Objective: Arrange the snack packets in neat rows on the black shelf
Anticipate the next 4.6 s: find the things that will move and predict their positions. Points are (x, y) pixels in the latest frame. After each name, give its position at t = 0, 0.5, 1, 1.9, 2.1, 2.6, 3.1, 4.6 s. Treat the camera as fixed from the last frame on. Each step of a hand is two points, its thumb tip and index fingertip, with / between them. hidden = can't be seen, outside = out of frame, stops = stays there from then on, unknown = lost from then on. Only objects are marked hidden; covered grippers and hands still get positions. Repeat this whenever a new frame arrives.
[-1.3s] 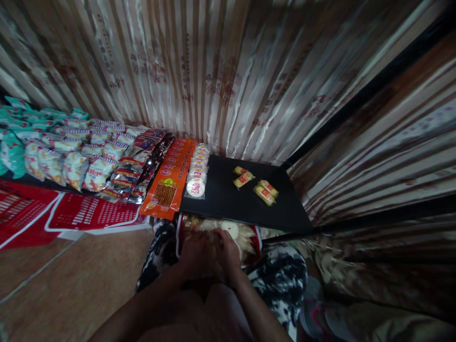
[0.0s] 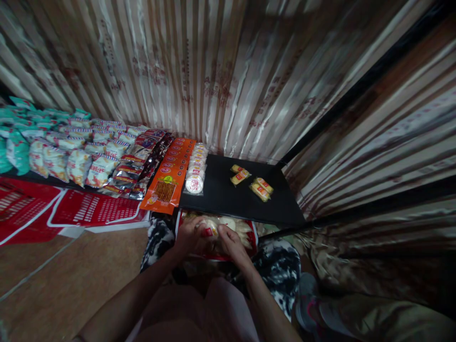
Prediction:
round white cake packet with red label: (207, 230) (208, 219) (200, 201) (193, 191) (193, 192) (193, 192) (193, 192) hidden
round white cake packet with red label: hidden hidden hidden hidden hidden hidden (206, 228) (194, 201)
left hand: (203, 224)/(205, 221) (200, 219)/(201, 217) (191, 208)/(190, 199) (193, 205)/(196, 195) (191, 212)/(196, 204) (204, 236)/(204, 223) (200, 227)/(205, 225) (190, 207)/(188, 195)
right hand: (220, 227)/(212, 229) (217, 215)/(220, 211) (206, 201)/(209, 202) (198, 193)/(201, 187) (206, 201)/(208, 195) (213, 237)/(210, 229) (216, 227)/(212, 220) unknown

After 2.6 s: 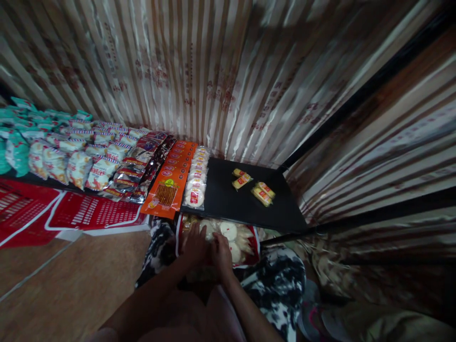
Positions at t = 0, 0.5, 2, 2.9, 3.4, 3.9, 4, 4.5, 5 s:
round white cake packet with red label: hidden (208, 233) (195, 204) (198, 194) (198, 187) stops
left hand: (205, 241)/(205, 227) (201, 233)/(206, 231) (192, 212)/(189, 200) (193, 200)/(193, 189) (194, 193)/(193, 184) (194, 192)/(193, 182) (194, 192)/(193, 182) (198, 207)/(200, 197) (198, 250)/(199, 240)
right hand: (215, 242)/(212, 234) (217, 232)/(213, 226) unknown

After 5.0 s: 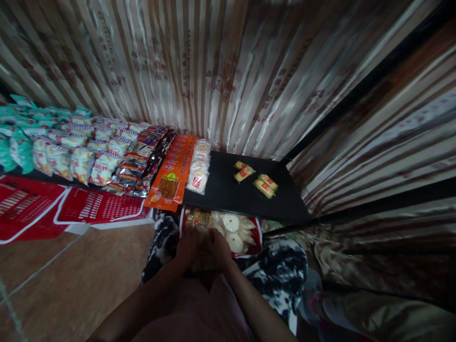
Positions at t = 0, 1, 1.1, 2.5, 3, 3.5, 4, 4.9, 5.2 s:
round white cake packet with red label: hidden (208, 229) (206, 229) (199, 195) (197, 188) (197, 184) stops
left hand: (201, 242)/(202, 232) (202, 230)/(205, 227) (203, 228)/(206, 227) (193, 207)/(197, 195) (196, 206)/(198, 194) (198, 201)/(198, 191) (199, 209)/(203, 201) (200, 239)/(200, 228) (200, 234)/(201, 221)
right hand: (211, 238)/(208, 232) (214, 237)/(218, 222) (212, 235)/(216, 221) (205, 196)/(206, 198) (203, 192)/(205, 193) (203, 189)/(205, 188) (208, 195)/(210, 192) (214, 237)/(212, 235) (214, 231)/(211, 227)

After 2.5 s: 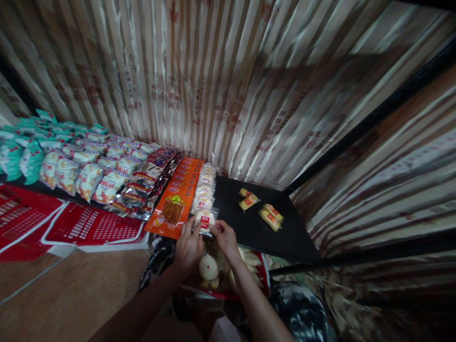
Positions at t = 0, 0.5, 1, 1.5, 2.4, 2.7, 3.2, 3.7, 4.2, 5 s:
round white cake packet with red label: (204, 221) (202, 213) (202, 209) stops
round white cake packet with red label: hidden hidden hidden hidden (208, 269) (209, 265) (214, 252) (208, 253) (210, 257) (206, 230)
left hand: (198, 236)/(202, 221) (200, 233)/(202, 220) (202, 228)/(203, 217) (204, 237)/(208, 229) (200, 273)/(201, 259) (201, 267)/(202, 251) (206, 253)/(203, 243) (208, 251)/(210, 253) (206, 260)/(209, 258) (198, 235)/(197, 221)
right hand: (210, 224)/(211, 226) (207, 219)/(209, 219) (208, 215)/(209, 214) (214, 223)/(215, 219) (217, 272)/(214, 269) (218, 265)/(214, 260) (225, 251)/(223, 249) (212, 266)/(207, 256) (220, 260)/(221, 250) (213, 234)/(214, 233)

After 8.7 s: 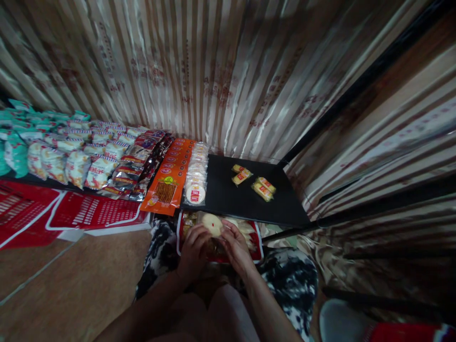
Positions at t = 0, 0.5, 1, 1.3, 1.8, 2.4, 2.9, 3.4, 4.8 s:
round white cake packet with red label: (212, 225) (210, 228) (214, 226) (219, 213) (233, 210) (232, 176) (221, 155) (218, 153) (216, 154)
left hand: (205, 242)/(212, 236) (201, 227)/(200, 221) (205, 220)/(205, 219) (213, 216)/(208, 212) (233, 219)/(225, 219) (230, 194)/(227, 190) unknown
right hand: (222, 228)/(223, 222) (221, 227)/(216, 229) (227, 231)/(225, 238) (232, 226)/(231, 220) (242, 215)/(239, 210) (239, 176)/(243, 174) (228, 156)/(227, 153) (223, 154)/(225, 153) (241, 222)/(240, 217)

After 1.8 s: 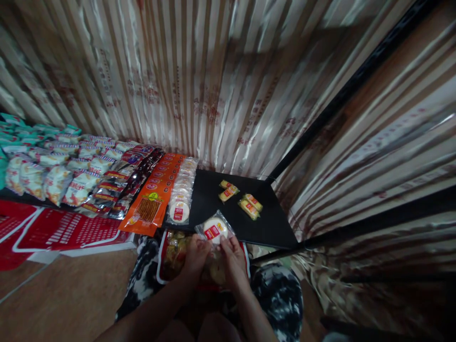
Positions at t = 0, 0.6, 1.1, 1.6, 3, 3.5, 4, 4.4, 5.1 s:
round white cake packet with red label: (214, 230) (216, 193) (208, 171) (206, 168) stops
left hand: (214, 240)/(207, 239) (212, 212)/(210, 208) unknown
right hand: (221, 236)/(221, 230) (222, 193)/(227, 191) (214, 171)/(214, 168) (211, 169)/(212, 168) (226, 242)/(225, 236) unknown

